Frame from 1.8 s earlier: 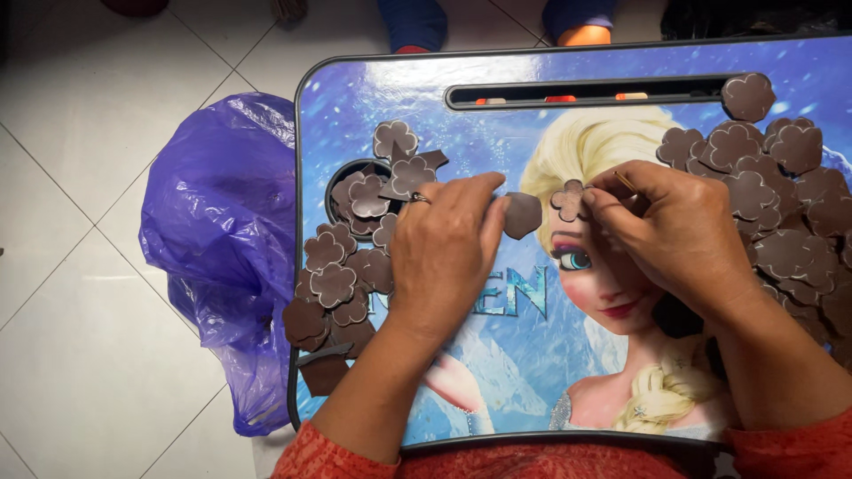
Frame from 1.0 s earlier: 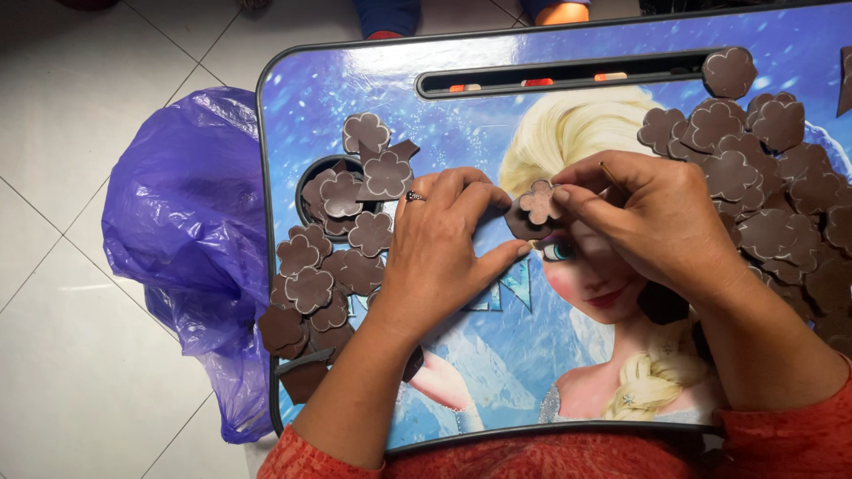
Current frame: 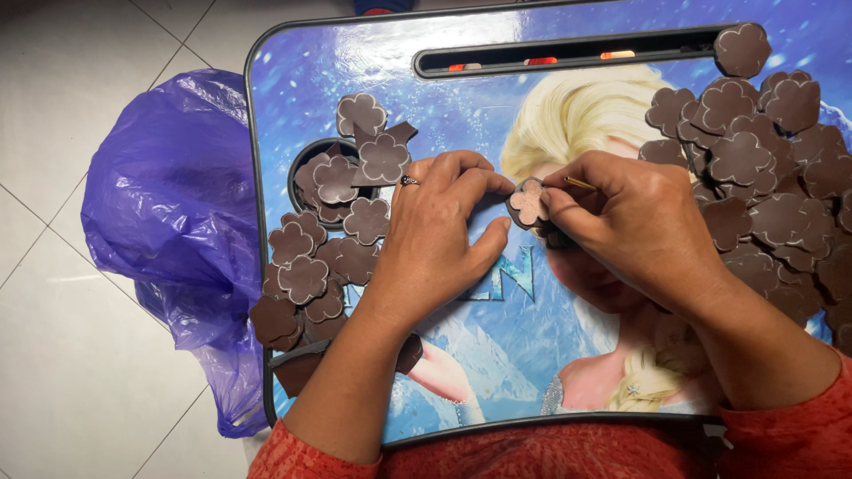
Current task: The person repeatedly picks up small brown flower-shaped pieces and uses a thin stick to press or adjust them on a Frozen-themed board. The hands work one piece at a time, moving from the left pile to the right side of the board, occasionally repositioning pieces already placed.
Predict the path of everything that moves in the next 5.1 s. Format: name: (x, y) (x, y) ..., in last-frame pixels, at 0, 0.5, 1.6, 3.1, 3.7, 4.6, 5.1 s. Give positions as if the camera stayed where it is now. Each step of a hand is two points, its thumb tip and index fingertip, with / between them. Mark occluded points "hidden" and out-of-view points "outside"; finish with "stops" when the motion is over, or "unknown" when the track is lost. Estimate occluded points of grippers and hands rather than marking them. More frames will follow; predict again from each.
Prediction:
thin stick: (578, 182) (567, 193) (589, 184) (676, 133) (588, 188) stops
left hand: (503, 227)/(505, 192) (502, 223)/(498, 194) (517, 210)/(513, 190) (517, 233)/(535, 201) (526, 227)/(506, 181) (526, 230)/(511, 188) (517, 220)/(513, 190)
right hand: (548, 195)/(552, 178) (539, 197)/(549, 182) (556, 217)/(550, 182) (612, 151)/(602, 142) (555, 225)/(550, 180) stops

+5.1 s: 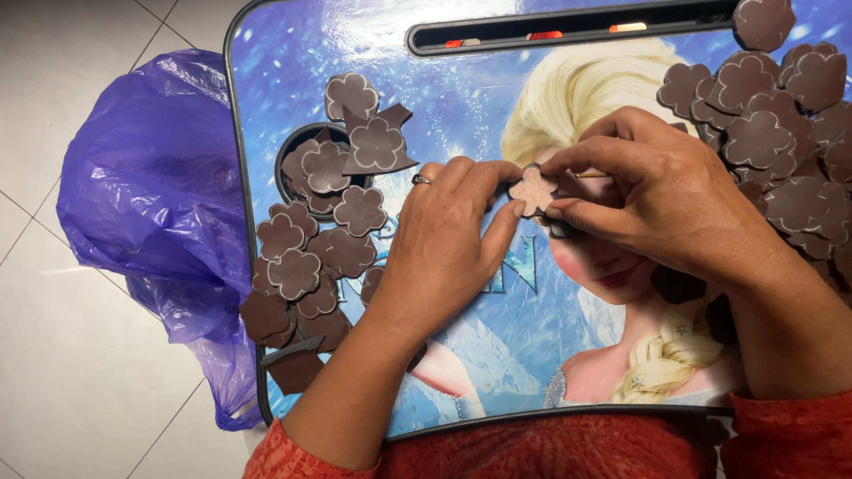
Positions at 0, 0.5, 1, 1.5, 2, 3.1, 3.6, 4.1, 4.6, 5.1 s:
thin stick: (591, 174) (590, 175) (589, 186) (588, 199) (573, 207) (567, 191) (567, 184) (576, 178) (590, 159) (598, 159)
left hand: (519, 208)/(515, 176) (518, 202)/(514, 175) (519, 222)/(531, 194) (521, 257)/(522, 239) (523, 259)/(519, 266) (524, 262)/(520, 259) (523, 261)/(522, 260) (531, 269)/(525, 224) (530, 256)/(526, 203) (558, 259)/(537, 208)
right hand: (558, 212)/(551, 165) (556, 212)/(549, 167) (601, 158)/(591, 138) (555, 196)/(552, 198) (540, 206)/(543, 198) (535, 188)/(537, 187) (532, 180)/(534, 180) (542, 173)/(544, 172) (557, 149)/(560, 156) (563, 149)/(563, 153)

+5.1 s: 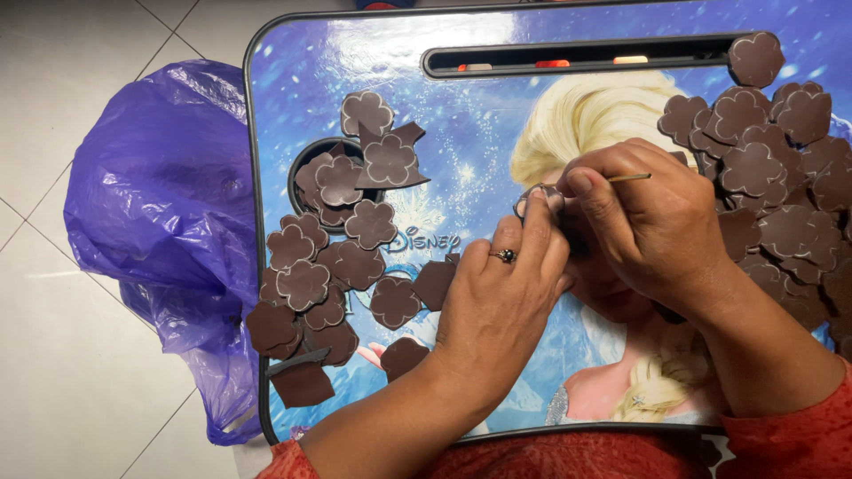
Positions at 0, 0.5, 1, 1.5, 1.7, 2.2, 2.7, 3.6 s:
thin stick: (604, 182) (603, 186) (613, 188) (607, 199) (604, 202) (604, 202) (602, 202) (587, 219)
left hand: (562, 276)/(543, 227) (563, 283)/(544, 227) (561, 280)/(551, 197) (548, 268)/(549, 200) (545, 265)/(548, 200) (537, 254)/(547, 198) (548, 227)/(546, 208) (537, 226)/(545, 212)
right hand: (571, 172)/(570, 176) (572, 178)/(575, 184) (587, 181)/(595, 187) (578, 194)/(585, 199) (577, 195)/(584, 200) (577, 197)/(584, 202) (575, 201)/(580, 203) (563, 217)/(563, 219)

